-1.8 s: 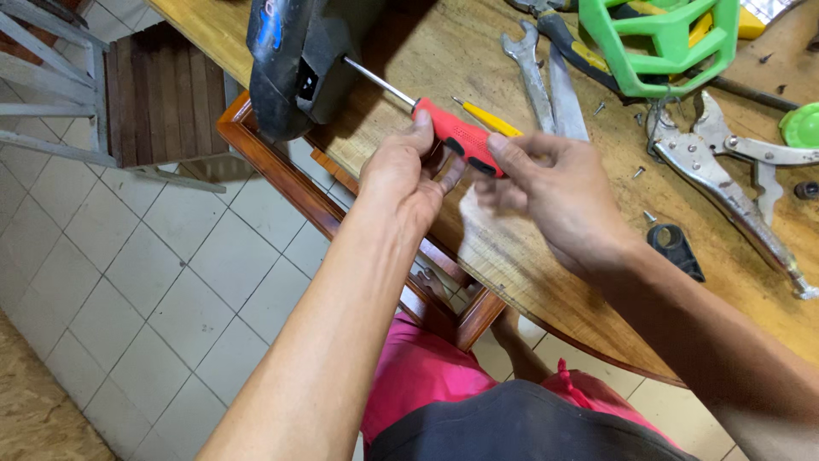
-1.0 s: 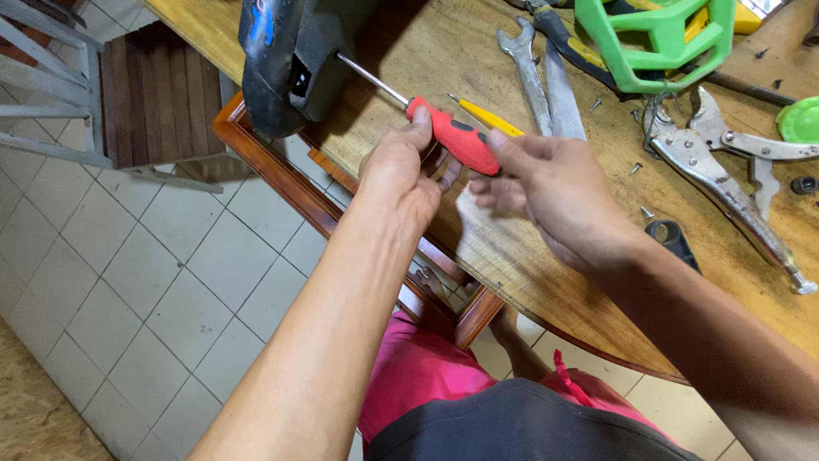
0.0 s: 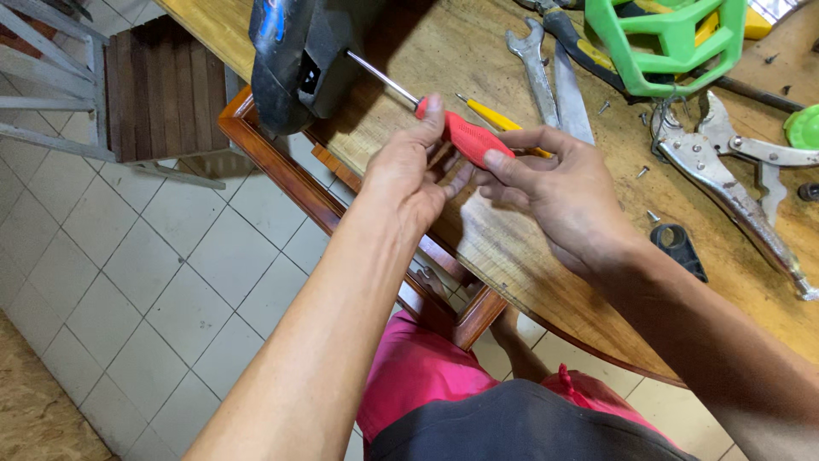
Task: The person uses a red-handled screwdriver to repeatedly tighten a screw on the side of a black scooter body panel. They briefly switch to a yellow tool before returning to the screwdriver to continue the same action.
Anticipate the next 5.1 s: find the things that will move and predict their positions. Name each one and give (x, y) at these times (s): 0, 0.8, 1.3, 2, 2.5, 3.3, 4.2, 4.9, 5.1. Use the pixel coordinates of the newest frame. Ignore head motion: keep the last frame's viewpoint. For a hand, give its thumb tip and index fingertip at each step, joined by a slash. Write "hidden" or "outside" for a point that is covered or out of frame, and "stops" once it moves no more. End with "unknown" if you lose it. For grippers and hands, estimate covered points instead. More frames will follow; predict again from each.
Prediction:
left hand: (431, 102)/(447, 119) (426, 102)/(440, 113) (427, 101)/(441, 118) (420, 105)/(440, 103) (417, 98)/(442, 100) (421, 108)/(434, 103) (434, 97)/(456, 101) stops
right hand: (496, 152)/(496, 144) (497, 154)/(492, 151) (498, 155)/(498, 145) (509, 145)/(493, 153) (506, 151)/(499, 145) (517, 140)/(495, 153) (512, 154)/(508, 143) (516, 160)/(513, 147) (514, 161)/(511, 147)

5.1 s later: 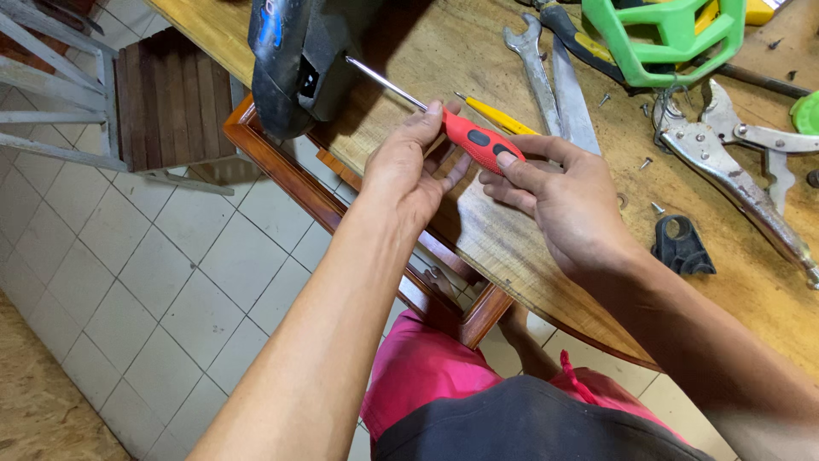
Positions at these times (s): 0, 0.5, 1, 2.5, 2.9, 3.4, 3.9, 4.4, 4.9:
red-handled screwdriver: (449, 123) (440, 108) (442, 117) (429, 107) (424, 105) (417, 111) (422, 102) (430, 125) (454, 136)
black toy scooter body: (306, 51) (306, 51) (306, 51) (310, 35) (309, 33) (304, 31) (308, 27) (304, 38) (295, 46)
left hand: (432, 105)/(446, 104) (419, 86)/(430, 96) (420, 88)/(424, 103) (327, 78)/outside (330, 98)/(254, 3) (331, 98)/(261, 21) (337, 94)/(264, 21) (309, 82)/(273, 31) (242, 39)/(243, 24)
right hand: (510, 159)/(508, 145) (513, 122)/(490, 146) (514, 124)/(490, 158) (457, 112)/(435, 117) (435, 118)/(418, 99) (420, 136)/(422, 87) (419, 124)/(433, 92) (425, 146)/(440, 118) (452, 158)/(472, 143)

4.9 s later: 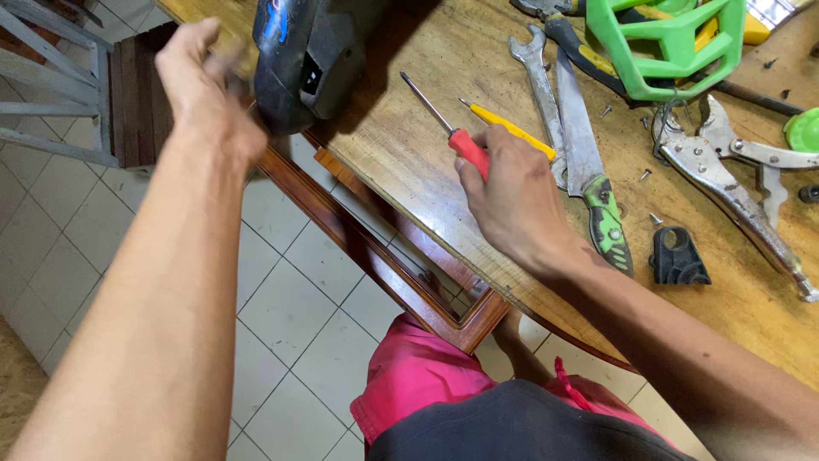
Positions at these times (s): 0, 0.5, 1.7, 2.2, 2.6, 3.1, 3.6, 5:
red-handled screwdriver: (462, 142) (459, 146) hidden hidden (465, 134) (475, 133) (459, 98) (465, 116)
black toy scooter body: (308, 46) (320, 49) (388, 30) (393, 17) (381, 6) (379, 3) (379, 8) (355, 8)
left hand: (257, 36)/(257, 21) (278, 75)/(330, 90) (334, 65)/(353, 59) (329, 42)/(350, 42) (322, 31)/(339, 29) (324, 33)/(341, 33) (325, 49)/(346, 43) (328, 91)/(350, 74)
right hand: (460, 163)/(480, 150) (463, 169)/(473, 149) (499, 18)/(466, 32) (491, 37)/(445, 53) (490, 98)/(513, 60) (472, 158)/(500, 100) (461, 88)/(448, 105) (456, 133)/(454, 142)

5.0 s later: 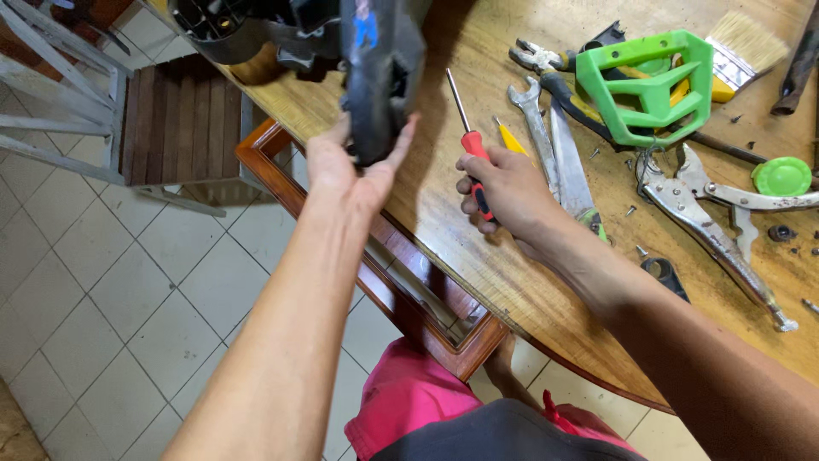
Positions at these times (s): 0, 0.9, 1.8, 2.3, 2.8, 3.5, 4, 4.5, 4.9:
red-handled screwdriver: (472, 145) (507, 172) stops
yellow tester screwdriver: (513, 143) (513, 143) (439, 149) (425, 155) (413, 160) (410, 150) (409, 148) (407, 151) (404, 143)
left hand: (348, 115)/(368, 101) (386, 131)/(354, 94) (369, 152)/(340, 118) (378, 167)/(345, 117) (360, 179)/(329, 135) (364, 177)/(337, 132) stops
right hand: (464, 159)/(460, 167) (520, 160)/(536, 131) (443, 163)/(456, 149) (432, 170)/(440, 157) (422, 169)/(419, 173) (420, 161)/(409, 157) (419, 154)/(410, 157) (406, 143)/(391, 140) (404, 156)/(400, 141)

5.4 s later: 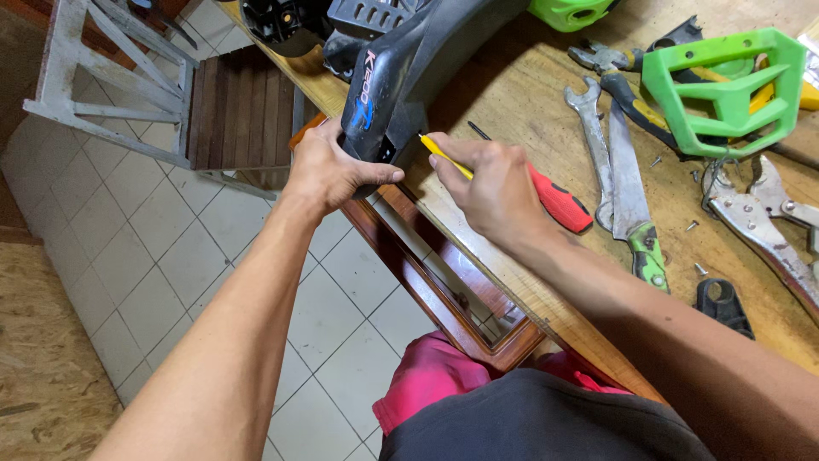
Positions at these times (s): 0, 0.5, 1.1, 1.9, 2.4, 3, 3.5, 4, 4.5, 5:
red-handled screwdriver: (537, 183) (537, 183) (527, 180) (517, 177) (500, 199) (492, 189) (500, 173) (500, 183) (504, 172) (502, 176)
yellow tester screwdriver: (444, 155) (437, 156) (476, 149) (551, 148) stops
right hand: (437, 158)/(437, 136) (438, 166)/(434, 141) (470, 153)/(476, 138) (509, 186)/(521, 168) (485, 200)/(486, 176) (479, 181)/(476, 174) (487, 173)/(493, 161) (482, 171)/(483, 190) (484, 166)/(485, 181) (487, 192)/(479, 174)

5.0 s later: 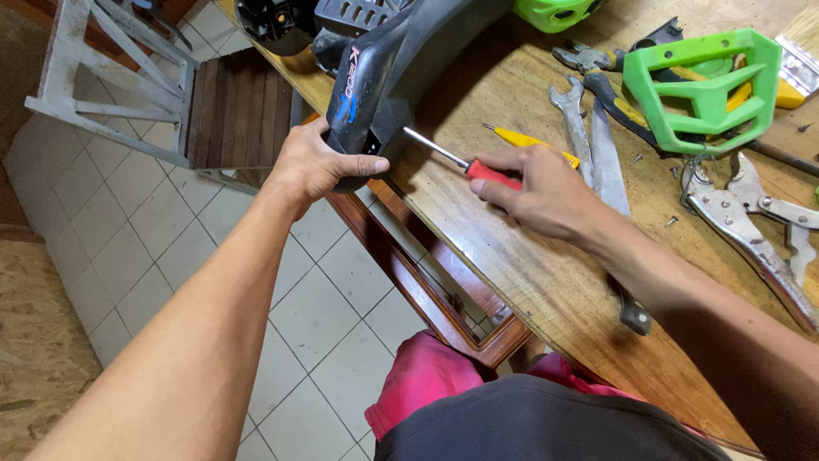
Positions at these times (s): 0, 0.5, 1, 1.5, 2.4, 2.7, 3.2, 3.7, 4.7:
red-handled screwdriver: (480, 172) (481, 161) (473, 172) (475, 168) (455, 183) (461, 180) (472, 157) (477, 153) (473, 167)
black toy scooter body: (392, 51) (391, 55) (389, 55) (380, 69) (376, 80) (375, 80) (378, 76) (379, 74) (377, 66)
left hand: (384, 169)/(365, 135) (386, 171)/(362, 131) (384, 167)/(364, 131) (379, 167)/(359, 132) (378, 165)/(356, 125) (377, 168)/(352, 126) (378, 169)/(357, 127) (376, 149)/(358, 131) (367, 142)/(363, 125)
right hand: (476, 190)/(471, 173) (479, 169)/(460, 151) (474, 183)/(456, 160) (477, 181)/(461, 153) (459, 180)/(437, 161) (458, 191)/(443, 159) (482, 170)/(457, 141) (478, 168)/(459, 139) (455, 175)/(435, 135)

